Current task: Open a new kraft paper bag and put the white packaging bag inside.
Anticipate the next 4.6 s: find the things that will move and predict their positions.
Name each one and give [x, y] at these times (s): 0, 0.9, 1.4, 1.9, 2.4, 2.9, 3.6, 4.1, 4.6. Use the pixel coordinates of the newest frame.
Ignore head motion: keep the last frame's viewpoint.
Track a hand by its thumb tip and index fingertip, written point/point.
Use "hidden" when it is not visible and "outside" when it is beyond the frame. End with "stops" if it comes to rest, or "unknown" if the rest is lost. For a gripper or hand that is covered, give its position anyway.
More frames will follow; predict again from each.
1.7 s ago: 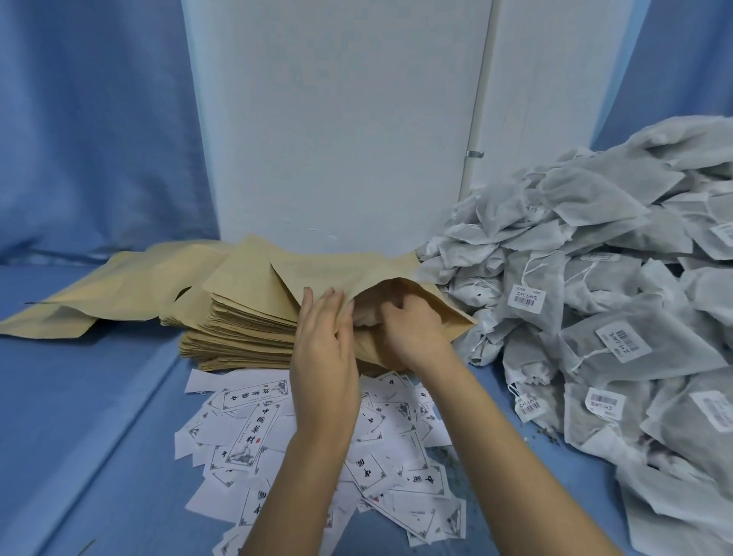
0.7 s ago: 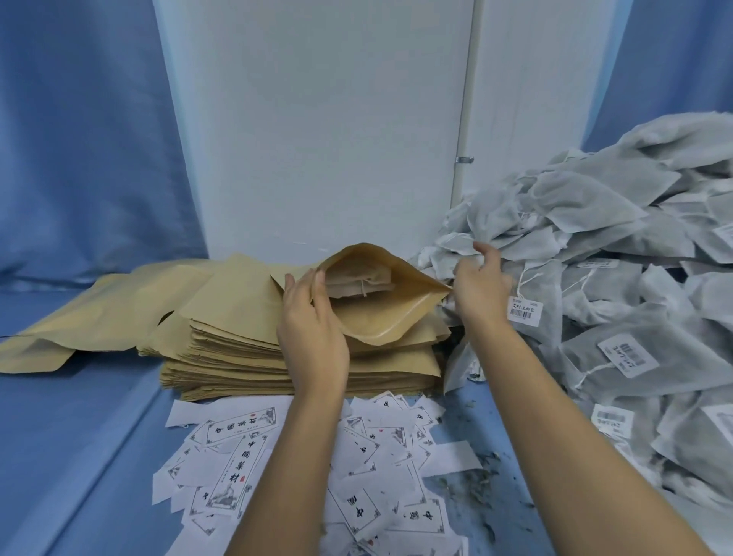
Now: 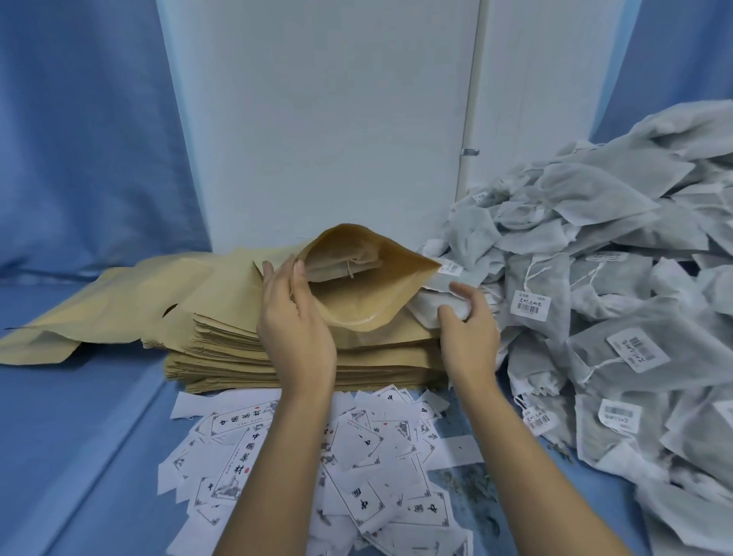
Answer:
kraft paper pouch: [353, 279] [340, 294] [348, 283] [350, 288] [351, 287] [346, 305] stops
white mesh sachet: [341, 261] [339, 282] hidden hidden hidden hidden hidden hidden hidden
white mesh sachet: [444, 302] [367, 358] [373, 303] [362, 295] [352, 288] [346, 296] stops
left hand: [292, 269]/[293, 256] [300, 274]/[306, 263] [306, 267]/[324, 269] [329, 292]/[333, 276] [318, 298]/[307, 277] [297, 308]/[303, 289] stops
right hand: [448, 310]/[451, 280] [385, 358]/[364, 355] [400, 329]/[390, 292] [351, 285]/[349, 299] [355, 286]/[368, 276] [334, 396]/[323, 395] [333, 431]/[341, 437] [321, 435]/[309, 410] [339, 433]/[334, 434]

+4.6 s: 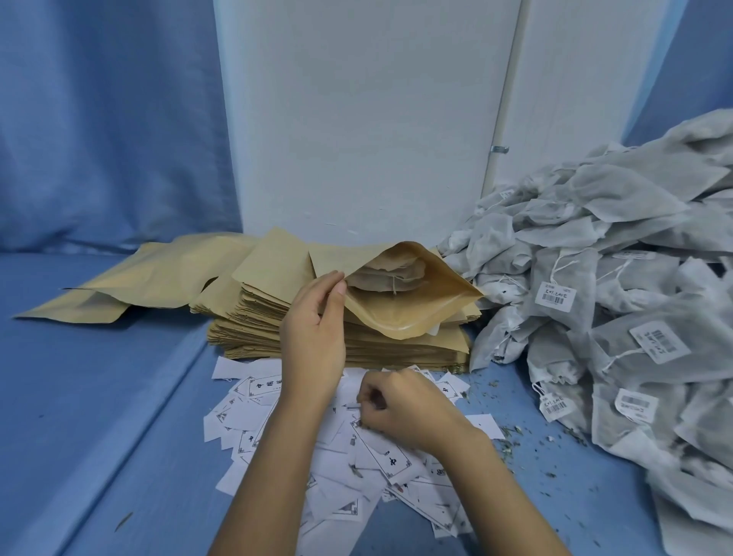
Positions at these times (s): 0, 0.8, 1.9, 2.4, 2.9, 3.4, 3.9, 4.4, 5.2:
kraft paper pouch: [387, 284] [385, 281] [387, 282] [389, 283] [385, 289] [385, 289] [379, 289] [376, 285] [356, 282]
small printed paper label: [357, 401] [384, 296] hidden hidden hidden hidden hidden hidden hidden
left hand: [338, 283]/[346, 268] [332, 284]/[342, 269] [365, 323]/[360, 330] [351, 322]/[347, 327] [361, 317]/[353, 326] [343, 311]/[335, 320] [356, 311]/[359, 320] [337, 294]/[342, 305] [343, 292]/[347, 312]
right hand: [367, 402]/[362, 402] [398, 298]/[390, 291] [358, 305]/[354, 328] [356, 317]/[361, 328] [381, 318]/[389, 329] [390, 320]/[399, 333] [387, 317]/[392, 332] [402, 307]/[402, 324] [401, 309]/[407, 326]

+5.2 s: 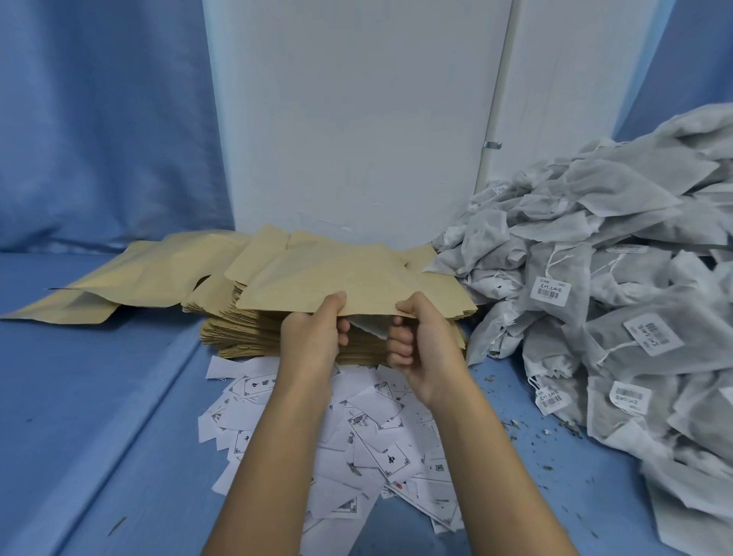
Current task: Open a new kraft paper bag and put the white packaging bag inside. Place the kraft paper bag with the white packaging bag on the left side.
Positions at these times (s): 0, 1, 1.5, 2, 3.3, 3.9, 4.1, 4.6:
kraft paper pouch: [353, 279] [360, 288] [362, 289] [345, 284] [152, 191] [74, 261] stops
kraft paper pouch: hidden hidden hidden hidden [334, 276] [334, 276] [340, 286] [318, 268]
left hand: [339, 289]/[344, 309] [364, 311]/[364, 331] [367, 311]/[369, 325] [318, 303]/[316, 314] [142, 199]/[148, 194] [209, 278]/[214, 270] [223, 293]/[220, 302] [221, 274]/[235, 257]
right hand: [397, 305]/[404, 322] [376, 313]/[390, 332] [382, 312]/[388, 326] [391, 314]/[405, 318] [206, 207]/[211, 212] [280, 317]/[308, 312] [315, 321]/[318, 317] [329, 337]/[309, 292]

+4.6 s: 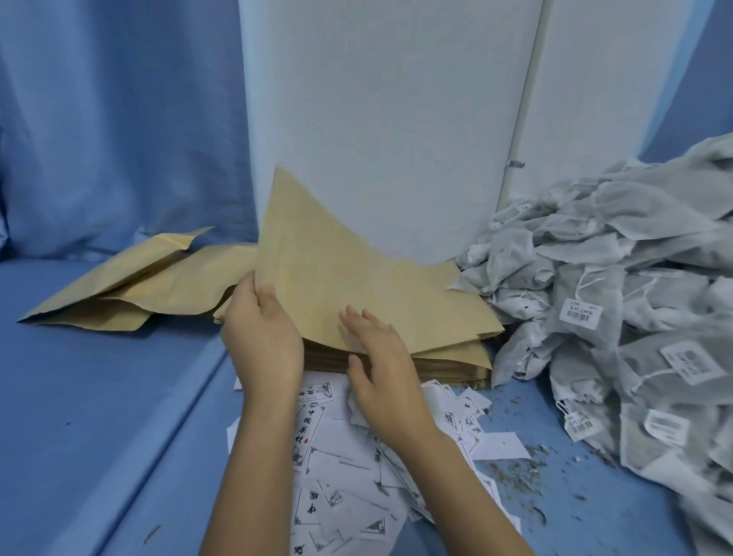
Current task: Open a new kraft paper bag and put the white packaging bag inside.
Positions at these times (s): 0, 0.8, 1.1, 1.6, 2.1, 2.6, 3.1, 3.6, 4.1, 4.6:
kraft paper pouch: [355, 287] [390, 303] [388, 301] [394, 299] [402, 305] [403, 236] [370, 299] [393, 315] stops
left hand: [259, 289]/[271, 273] [410, 355]/[412, 345] [395, 343]/[405, 344] [394, 324]/[400, 321] [326, 333]/[338, 291] [352, 288]/[372, 311] [341, 344]/[340, 337] [359, 301]/[355, 276] [330, 286]/[333, 266] [327, 287]/[330, 267]
right hand: [358, 353]/[339, 308] [415, 348]/[421, 344] [411, 356]/[410, 344] [409, 356]/[422, 352] [453, 330]/[448, 318] [421, 357]/[380, 291] [443, 352]/[433, 285] [436, 324]/[451, 294] [452, 349]/[485, 305] [404, 400]/[395, 378]

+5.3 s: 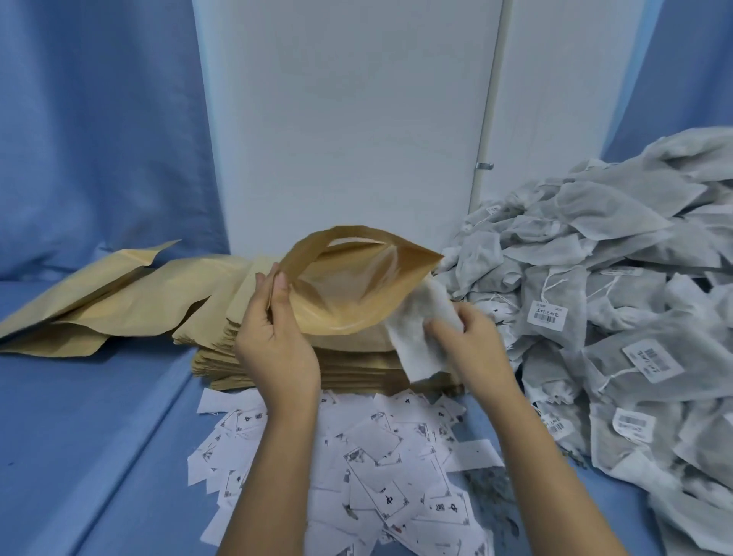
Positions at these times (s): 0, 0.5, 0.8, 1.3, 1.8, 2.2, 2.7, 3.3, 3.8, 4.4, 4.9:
kraft paper pouch: [353, 279] [365, 258] [353, 249] [346, 241] [352, 256] [352, 276] [372, 279] [363, 245] [363, 250] [368, 252] [370, 253]
white mesh sachet: [421, 330] [444, 266] [433, 259] [389, 300] [393, 269] [373, 281] [359, 290] [349, 244] [351, 249] [357, 250] [359, 251]
left hand: [274, 279]/[274, 260] [296, 263]/[310, 270] [287, 258]/[301, 254] [277, 244]/[281, 239] [302, 254]/[302, 241] [320, 269]/[322, 256] [336, 278]/[334, 261] [308, 243]/[303, 236] [307, 247]/[313, 247] [313, 249]/[318, 250] [316, 249]/[320, 246]
right hand: [427, 322]/[435, 326] [460, 272]/[460, 279] [442, 260]/[449, 276] [402, 301]/[396, 261] [415, 276]/[399, 258] [391, 287]/[374, 281] [352, 278]/[355, 295] [444, 264]/[439, 254] [442, 259]/[435, 248] [452, 281]/[440, 269] [454, 283]/[432, 247]

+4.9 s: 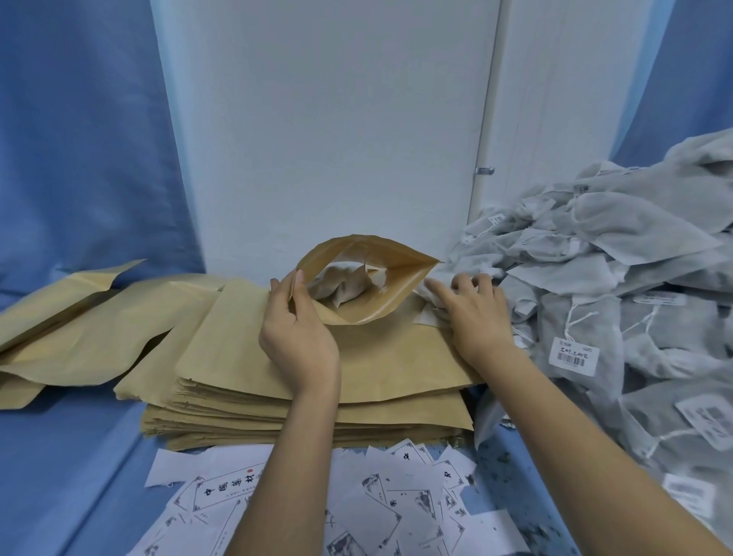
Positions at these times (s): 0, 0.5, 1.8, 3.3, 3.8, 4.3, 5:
kraft paper pouch: [359, 280] [349, 256] [353, 294] [377, 310] [401, 294] [391, 291] [365, 289]
white mesh sachet: [344, 283] [322, 263] hidden hidden hidden hidden hidden
white mesh sachet: [439, 299] [421, 293] [403, 295] hidden [388, 295] [379, 292] [352, 295]
white mesh sachet: hidden hidden hidden hidden [495, 310] [481, 314] [441, 338]
left hand: [292, 278]/[299, 273] [282, 255]/[280, 245] [338, 302]/[339, 282] [369, 317]/[372, 302] [346, 287]/[347, 275] [317, 284]/[318, 269] [302, 278]/[302, 262]
right hand: [458, 308]/[431, 267] [444, 289]/[410, 265] [441, 290]/[424, 273] [392, 316]/[370, 317] [494, 329]/[512, 289] [477, 329]/[473, 302] [462, 321]/[455, 322]

